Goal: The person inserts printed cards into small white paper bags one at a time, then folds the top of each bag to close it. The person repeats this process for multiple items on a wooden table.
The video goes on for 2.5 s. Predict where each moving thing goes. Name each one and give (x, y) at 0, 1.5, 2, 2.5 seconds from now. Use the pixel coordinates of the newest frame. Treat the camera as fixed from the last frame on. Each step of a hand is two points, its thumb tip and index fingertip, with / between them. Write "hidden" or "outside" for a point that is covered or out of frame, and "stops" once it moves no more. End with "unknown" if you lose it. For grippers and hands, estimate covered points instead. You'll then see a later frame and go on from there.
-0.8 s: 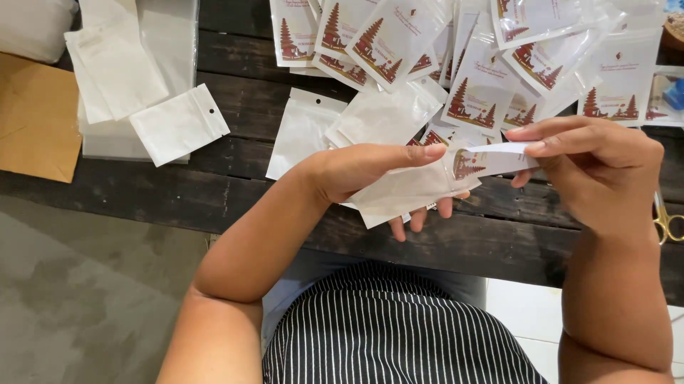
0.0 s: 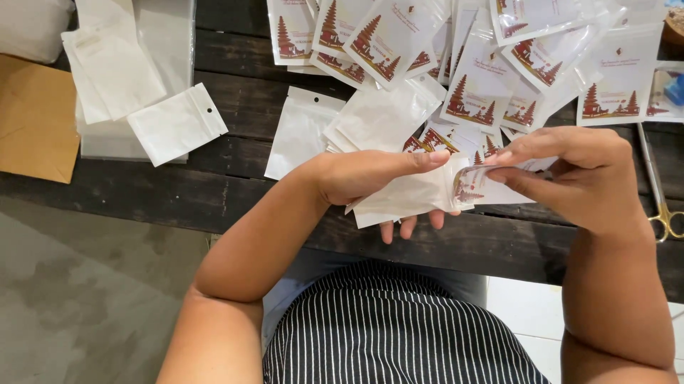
left hand: (447, 156)/(454, 212) (447, 152)/(454, 192) (448, 161)/(458, 194) (450, 157)/(464, 192)
right hand: (491, 179)/(499, 160) (501, 162)/(505, 151) (492, 175)/(493, 174) (490, 170)/(483, 131)

